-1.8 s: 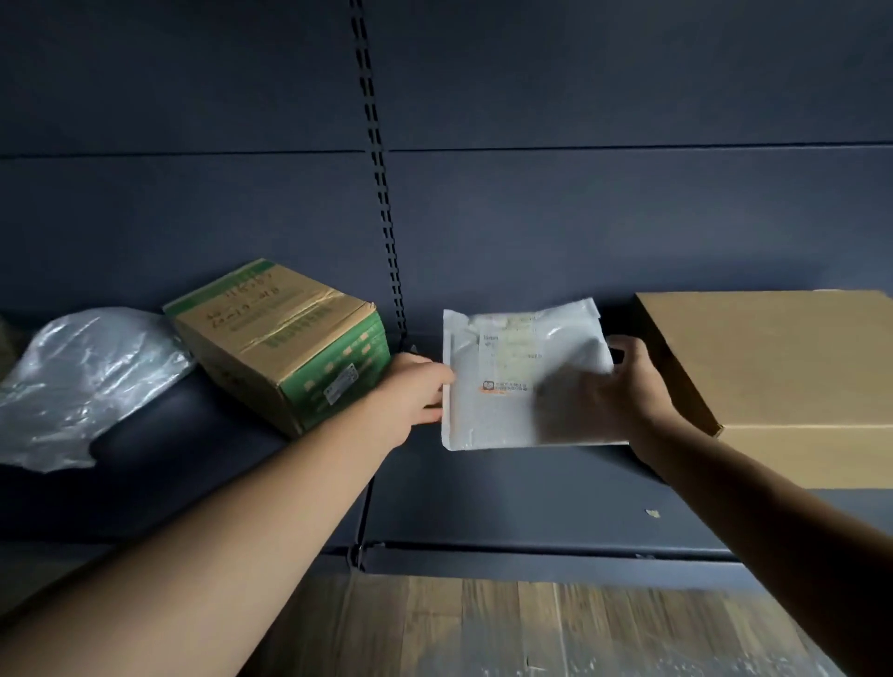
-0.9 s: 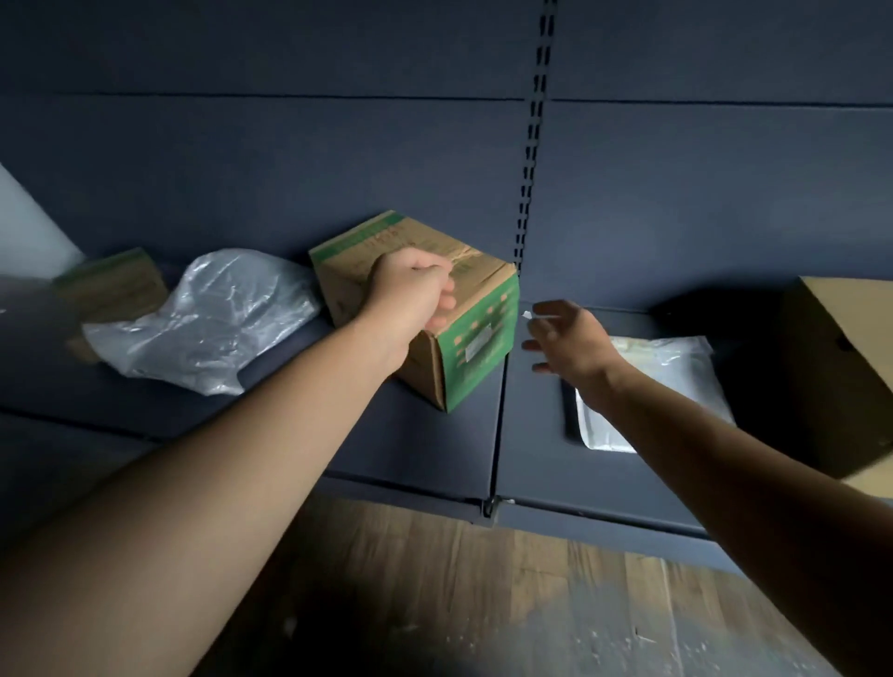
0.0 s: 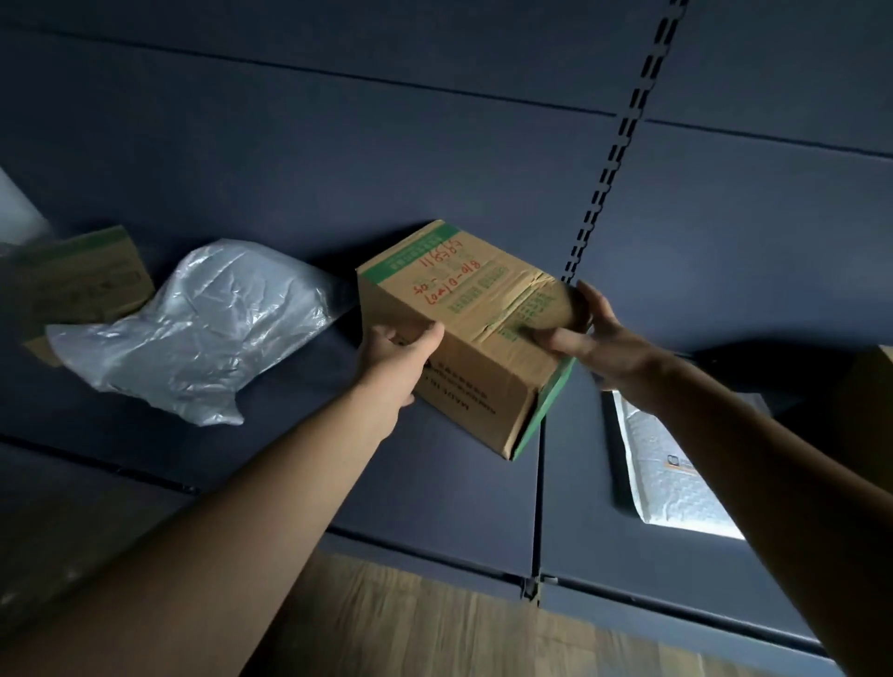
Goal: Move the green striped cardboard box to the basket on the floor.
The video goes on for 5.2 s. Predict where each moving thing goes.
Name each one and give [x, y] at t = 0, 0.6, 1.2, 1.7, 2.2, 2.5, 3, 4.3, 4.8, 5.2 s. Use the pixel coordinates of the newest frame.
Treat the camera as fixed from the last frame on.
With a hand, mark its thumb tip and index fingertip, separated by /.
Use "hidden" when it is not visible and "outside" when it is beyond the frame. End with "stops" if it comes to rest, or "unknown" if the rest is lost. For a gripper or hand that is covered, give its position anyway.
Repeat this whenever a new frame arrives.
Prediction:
large green striped cardboard box: [469, 332] [476, 335] [524, 363] [545, 351] [545, 334] [557, 327] [579, 326] [539, 378] [538, 386] [525, 382]
left hand: [435, 319]/[404, 325] [415, 310]/[396, 328] [476, 342]/[466, 362] [492, 373]/[443, 286] [445, 315]/[468, 319] [417, 324]/[453, 311] [423, 278]/[433, 310] [492, 291]/[459, 298] [466, 303]/[442, 313] [434, 290]/[414, 310]
right hand: [520, 334]/[576, 284] [547, 313]/[575, 284] [643, 379]/[630, 358] [672, 326]/[590, 325] [640, 377]/[637, 329] [671, 387]/[690, 338] [668, 388]/[709, 342] [655, 377]/[650, 359] [657, 375]/[653, 355] [624, 398]/[613, 419]

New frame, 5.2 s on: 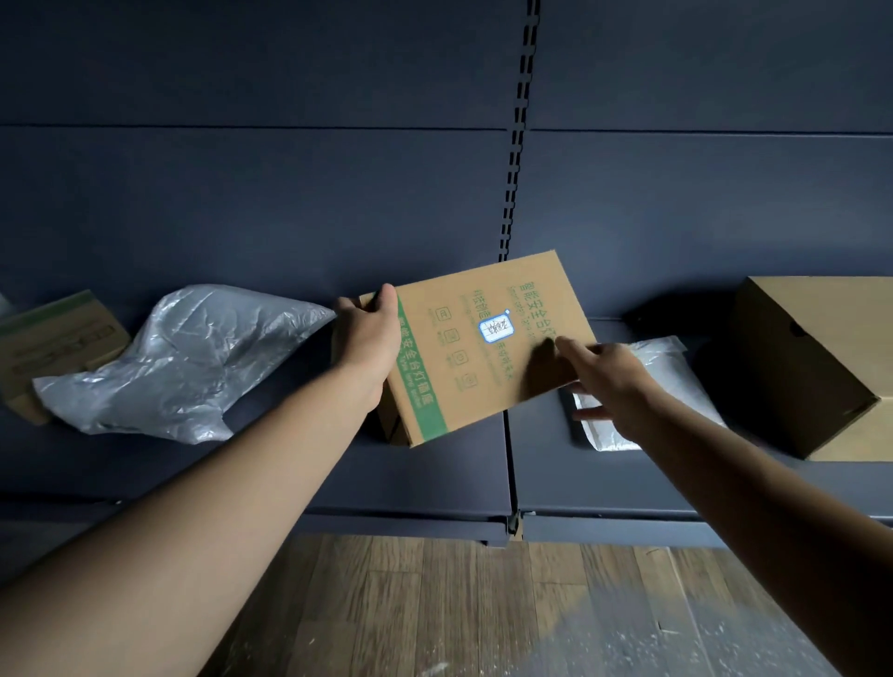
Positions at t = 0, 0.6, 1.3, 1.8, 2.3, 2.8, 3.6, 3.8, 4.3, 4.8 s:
large green striped cardboard box: [474, 349] [531, 406] [501, 388] [739, 413] hidden hidden hidden hidden hidden hidden
left hand: [383, 279]/[371, 302] [466, 345]/[444, 372] [414, 339]/[408, 341] [676, 380]/[569, 342] unknown
right hand: [553, 343]/[549, 364] [573, 347]/[593, 382] [593, 358]/[603, 345] [857, 421]/[852, 368] unknown

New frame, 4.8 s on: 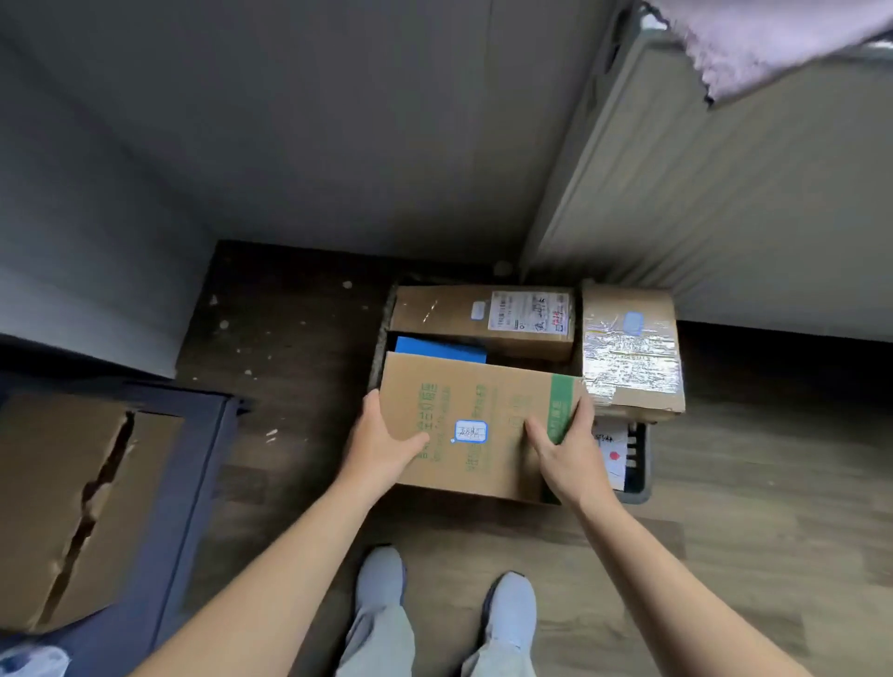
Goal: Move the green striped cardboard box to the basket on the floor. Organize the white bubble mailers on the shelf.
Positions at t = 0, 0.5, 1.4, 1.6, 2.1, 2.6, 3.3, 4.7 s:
large green striped cardboard box: [479, 427] [488, 405] [506, 429] [506, 428] [511, 432] [494, 451] hidden hidden
left hand: [426, 433]/[399, 397] [438, 416]/[414, 376] [457, 427]/[435, 394] [459, 425]/[434, 389] [467, 423]/[418, 377] [422, 399]/[358, 352] unknown
right hand: [532, 420]/[577, 385] [537, 399]/[582, 373] [548, 433]/[606, 399] [549, 429]/[606, 396] [561, 439]/[602, 402] [528, 394]/[576, 339] unknown

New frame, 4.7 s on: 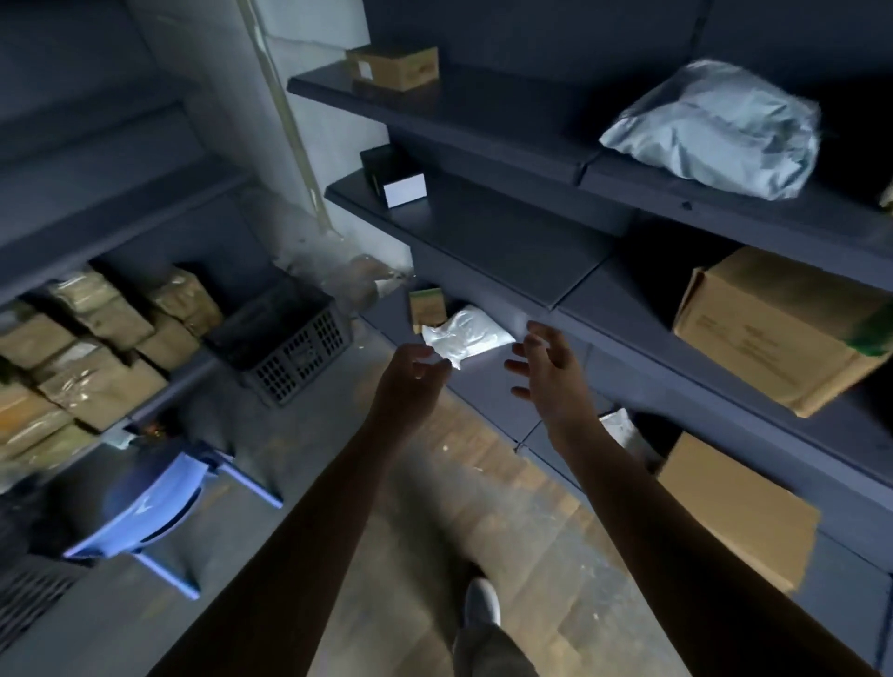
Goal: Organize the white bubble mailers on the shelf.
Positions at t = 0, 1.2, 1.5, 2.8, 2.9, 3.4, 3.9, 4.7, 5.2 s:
left hand: [451, 362]/[437, 352] [414, 315]/[417, 314] [437, 332]/[441, 333] [455, 341]/[449, 326] [453, 341]/[453, 330] [451, 335]/[451, 326] [444, 331]/[442, 329] [443, 340]/[448, 329] [416, 330]/[420, 315]
right hand: [528, 337]/[522, 325] [435, 330]/[429, 332] [460, 346]/[470, 353] [451, 340]/[461, 335] [448, 338]/[464, 331] [469, 339]/[469, 339] [472, 342]/[472, 346] [466, 352]/[483, 347] [437, 339]/[441, 326]

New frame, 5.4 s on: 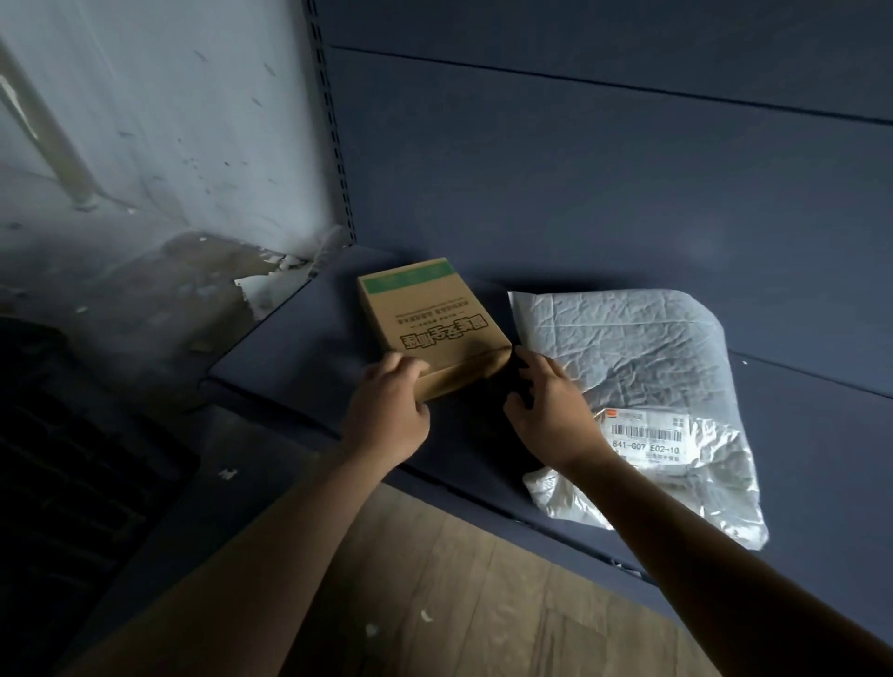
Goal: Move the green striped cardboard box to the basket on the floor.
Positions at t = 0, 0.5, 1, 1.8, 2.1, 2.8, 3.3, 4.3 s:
small flat green striped cardboard box: [434, 327] [444, 370] [491, 331] [497, 324] [504, 313] [522, 340] [539, 431] [558, 403]
left hand: [418, 395]/[427, 360] [413, 406]/[399, 391] [435, 369]/[408, 337] [465, 308]/[463, 312] [457, 305]/[477, 302] [496, 335]/[494, 260] [543, 358]/[514, 374] [520, 374]/[480, 394]
right hand: [511, 395]/[516, 346] [487, 385]/[500, 386] [530, 363]/[548, 340] [593, 361]/[599, 325] [601, 369]/[572, 373] [639, 346]/[676, 309] [638, 330]/[633, 324] [599, 385]/[634, 316]

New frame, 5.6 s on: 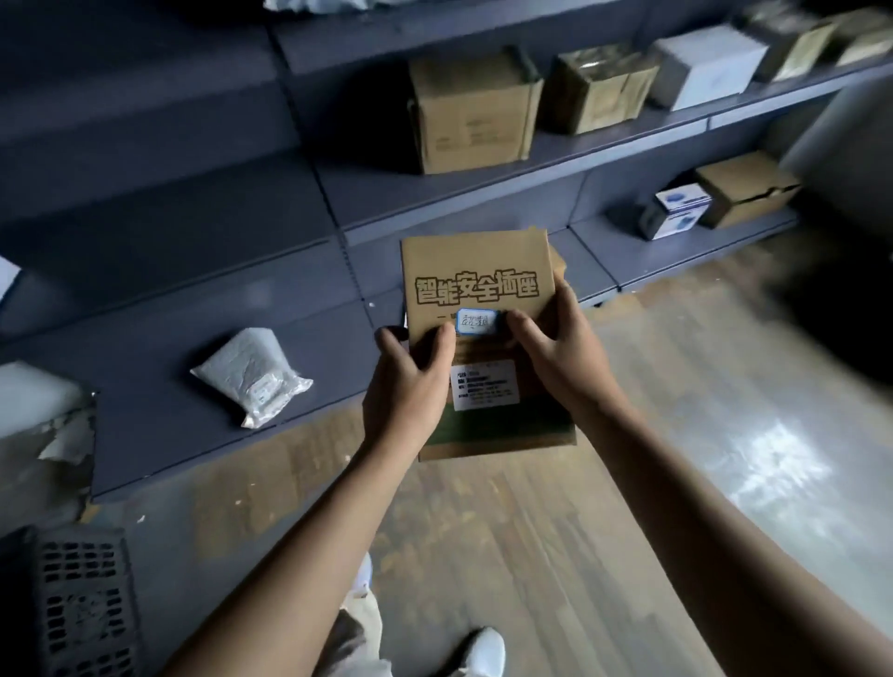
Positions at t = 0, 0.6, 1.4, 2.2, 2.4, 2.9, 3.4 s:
small flat green striped cardboard box: [484, 343] [869, 178] outside outside outside outside outside
left hand: [445, 320]/[414, 339] [848, 131]/[786, 150] outside outside outside outside outside
right hand: [508, 314]/[530, 269] outside outside outside outside outside outside

